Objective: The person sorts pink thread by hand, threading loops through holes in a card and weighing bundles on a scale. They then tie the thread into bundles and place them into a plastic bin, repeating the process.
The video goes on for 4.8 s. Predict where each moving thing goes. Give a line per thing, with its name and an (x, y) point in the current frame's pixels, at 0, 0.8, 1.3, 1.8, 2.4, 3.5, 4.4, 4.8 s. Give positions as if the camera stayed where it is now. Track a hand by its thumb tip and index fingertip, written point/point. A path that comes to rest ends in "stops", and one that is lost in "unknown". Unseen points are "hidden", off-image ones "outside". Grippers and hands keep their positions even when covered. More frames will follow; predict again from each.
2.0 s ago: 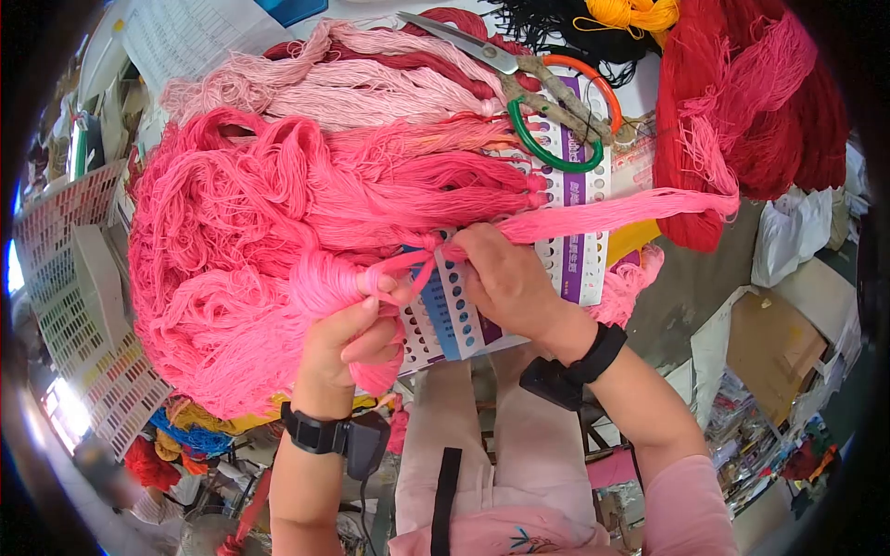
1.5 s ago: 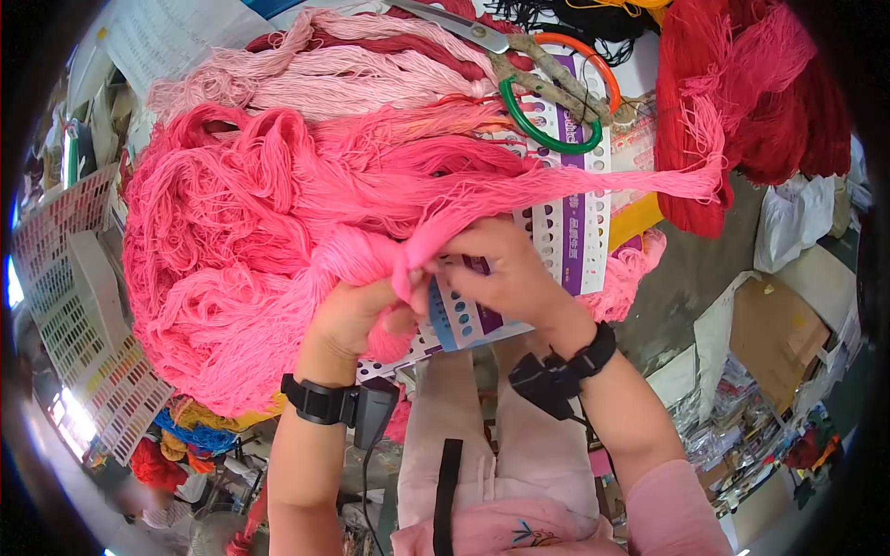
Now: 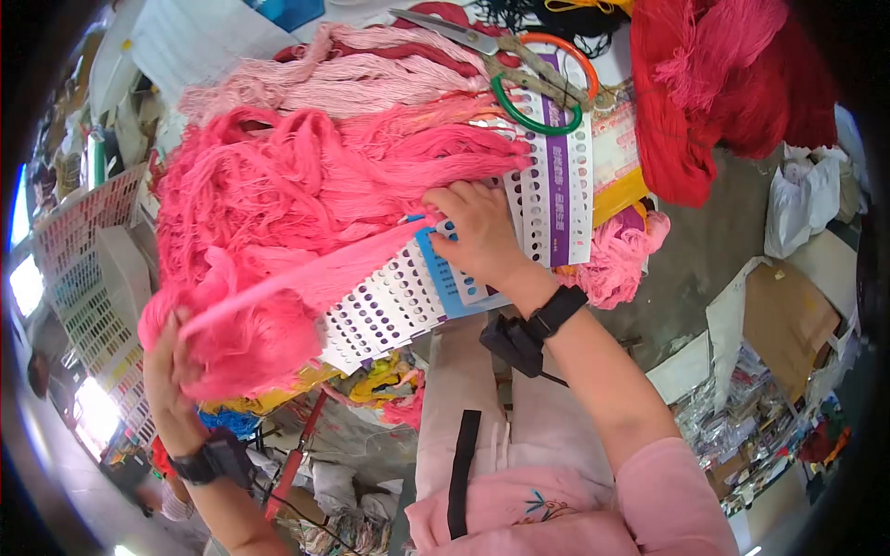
bright pink thread skein: (174, 317) (281, 312) (277, 305) (197, 395) (419, 222) (369, 222) (339, 269) (252, 273)
length of pink thread: hidden hidden (348, 276) (537, 172) (606, 131) (583, 150) (455, 202) (385, 226)
white and purple punched card: (480, 271) (428, 261) (428, 261) (428, 261) (498, 249) (482, 262) (494, 268) (486, 266)
left hand: (162, 313)/(176, 306) (259, 296)/(287, 291) (272, 295)/(318, 290) (151, 391)/(153, 375) (475, 223)/(475, 227) (411, 228)/(421, 222) (306, 225)/(319, 223) (277, 249)/(276, 228)
right hand: (442, 237)/(431, 204) (361, 338)/(352, 328) (390, 295)/(379, 296) (837, 183)/(834, 165) (505, 204)/(504, 191) (478, 238)/(475, 202) (479, 228)/(474, 215) (469, 230)/(462, 217)

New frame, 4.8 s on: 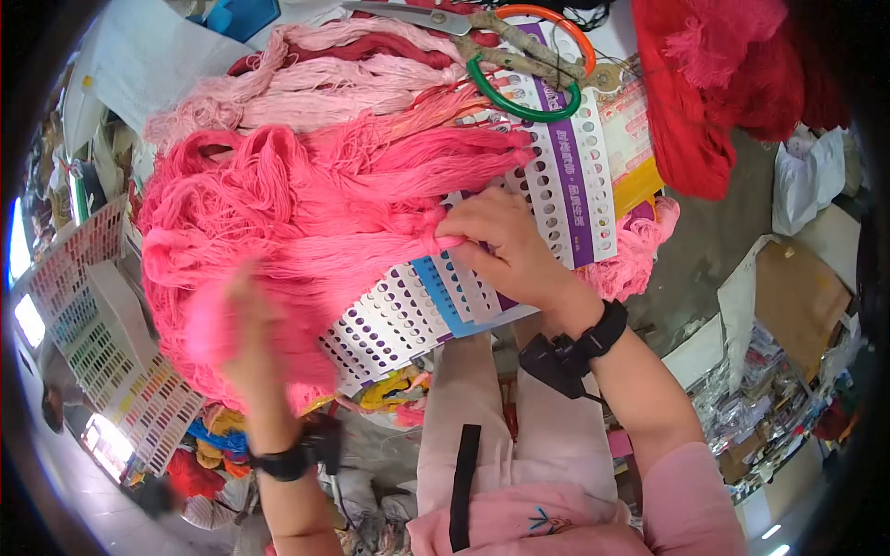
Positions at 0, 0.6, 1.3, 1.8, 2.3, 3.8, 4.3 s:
bright pink thread skein: (222, 320) (194, 317) (257, 365) (244, 343) (180, 342) (362, 231) (412, 235)
length of pink thread: (362, 253) (322, 286) hidden hidden hidden hidden hidden
length of pink thread: hidden hidden hidden (413, 302) (653, 122) (631, 127) (614, 131)
white and purple punched card: (484, 285) (482, 280) (470, 254) (470, 254) (470, 254) (508, 270) (506, 266)
left hand: (245, 290)/(244, 265) (203, 321)/(217, 315) (244, 351)/(255, 357) (190, 388)/(194, 373) (174, 346)/(178, 324) (418, 237)/(423, 234) (467, 238)/(477, 228)
right hand: (461, 248)/(451, 233) (445, 247)/(436, 209) (356, 366)/(345, 361) (564, 246)/(531, 242) (758, 157)/(736, 142) (492, 245)/(489, 208) (498, 226)/(492, 195)

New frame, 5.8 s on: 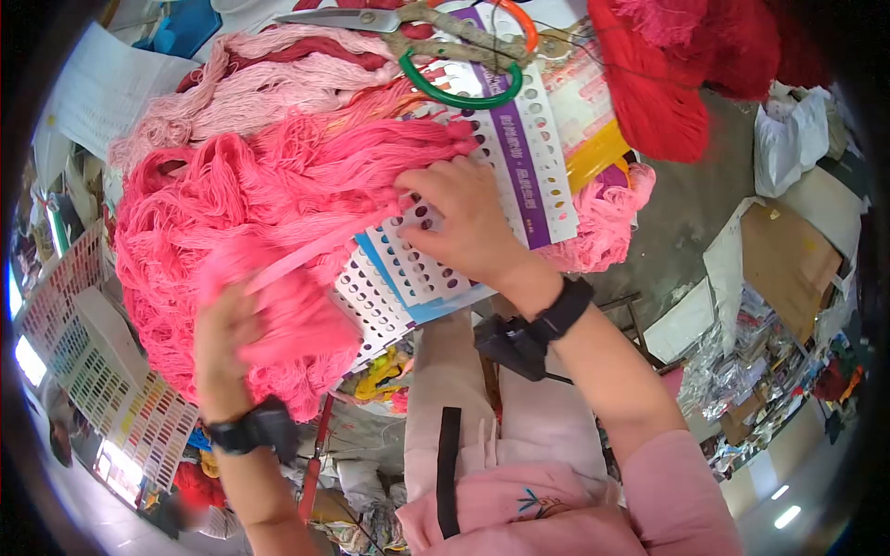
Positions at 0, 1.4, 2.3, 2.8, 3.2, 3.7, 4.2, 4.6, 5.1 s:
bright pink thread skein: (257, 292) (235, 390) (365, 195) (369, 190) (338, 200) (378, 190) (294, 232) (271, 253) (247, 277)
length of pink thread: hidden (496, 247) (639, 107) (623, 107) (634, 112) (627, 111) (444, 162) (384, 211) (341, 233)
white and purple punched card: (445, 250) (448, 216) (466, 233) (477, 231) (472, 235) (492, 235) (492, 246) (471, 248) (464, 242)
left hand: (233, 282)/(247, 279) (176, 421)/(160, 411) (429, 208)/(431, 207) (439, 198)/(436, 189) (388, 211)/(390, 206) (432, 213)/(441, 200) (245, 237)/(257, 225) (329, 250)/(329, 221) (231, 277)/(245, 276)
right hand: (415, 228)/(407, 187) (817, 155)/(812, 147) (457, 216)/(451, 176) (464, 218)/(454, 175) (460, 220)/(456, 176) (472, 196)/(464, 166) (461, 206)/(456, 190) (448, 208)/(439, 193) (440, 212)/(431, 174)

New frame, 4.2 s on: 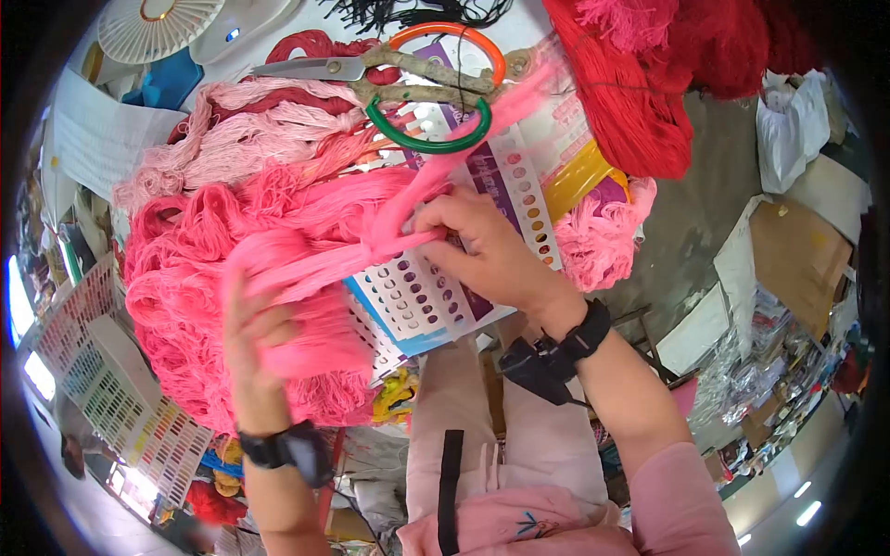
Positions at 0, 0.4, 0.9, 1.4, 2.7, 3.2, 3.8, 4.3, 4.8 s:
bright pink thread skein: (278, 278) (256, 300) (240, 319) (221, 417) (234, 411) (294, 246) (364, 227) (361, 213) (332, 221)
length of pink thread: (410, 206) (355, 258) (325, 276) hidden hidden hidden hidden hidden hidden
length of pink thread: hidden hidden hidden hidden (538, 326) (630, 139) (620, 146) (604, 145) (611, 147)
white and purple punched card: (466, 285) (445, 287) (439, 281) (436, 275) (436, 275) (436, 275) (471, 263) (473, 268) (464, 272)
left hand: (234, 284)/(243, 273) (307, 297)/(306, 269) (226, 319)/(239, 317) (222, 485)/(289, 485) (169, 454)/(170, 447) (398, 241)/(417, 239) (429, 240)/(427, 246) (438, 227)/(442, 227) (382, 238)/(386, 235)
right hand: (429, 249)/(422, 233) (418, 251)/(407, 237) (414, 253)/(400, 217) (344, 355)/(338, 357) (789, 190)/(786, 186) (496, 197)/(490, 190) (471, 232)/(469, 208) (459, 253)/(452, 214) (454, 257)/(453, 214)

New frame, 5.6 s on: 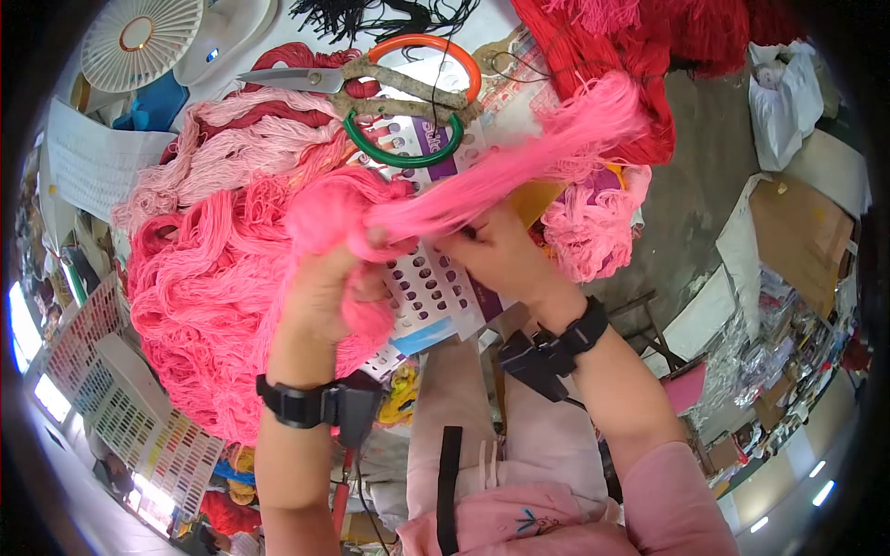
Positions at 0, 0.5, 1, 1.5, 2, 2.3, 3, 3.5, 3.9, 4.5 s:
bright pink thread skein: (328, 215) (184, 321) (293, 239) (257, 410) (395, 464) (459, 470) (483, 450) (439, 465) (431, 422) (431, 422)
length of pink thread: (508, 170) (308, 253) (363, 247) hidden hidden hidden hidden hidden hidden hidden
white and purple punched card: (473, 285) (456, 277) (448, 276) (418, 275) (440, 235) stops
left hand: (357, 221)/(384, 225) (164, 305)/(166, 281) (305, 256)/(318, 259) (286, 523)/(288, 508) (422, 538)/(425, 532) outside/(360, 545) (419, 541)/(419, 529) (432, 505)/(429, 504) (409, 471)/(407, 465) (402, 450)/(400, 438)
right hand: (432, 237)/(421, 212) (431, 242)/(425, 236) (416, 245)/(408, 209) (381, 338)/(345, 306) outside outside/(422, 550) (417, 479)/(408, 479) (419, 452)/(408, 443) (464, 388)/(467, 380) (594, 247)/(610, 220)

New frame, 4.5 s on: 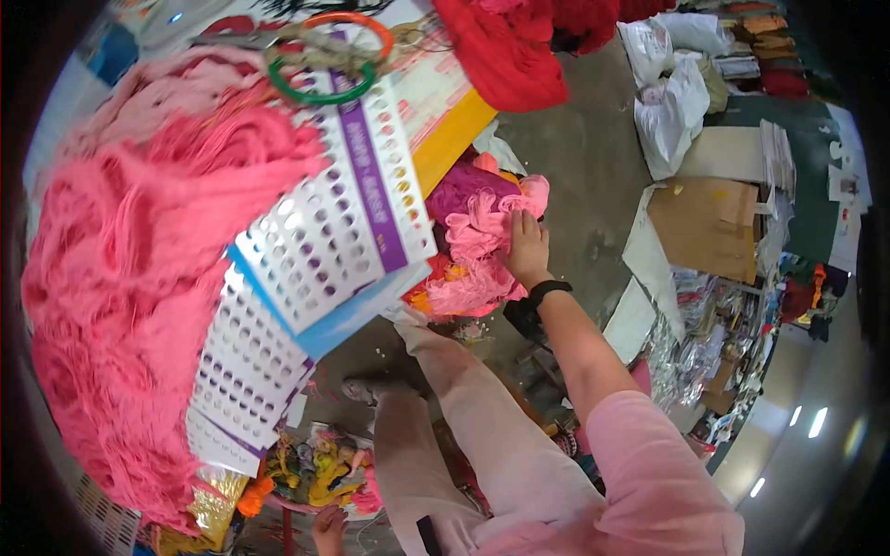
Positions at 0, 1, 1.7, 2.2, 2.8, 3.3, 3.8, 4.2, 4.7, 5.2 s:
light pink thread bundle: (487, 229) (611, 275) hidden hidden hidden hidden hidden hidden hidden hidden
light pink thread bundle: (517, 208) (589, 255) (306, 476) (281, 431) hidden (397, 8) stops
left hand: (340, 518)/(335, 506) (355, 503)/(359, 493) unknown
right hand: (507, 247)/(517, 215) (636, 304)/(607, 297) unknown

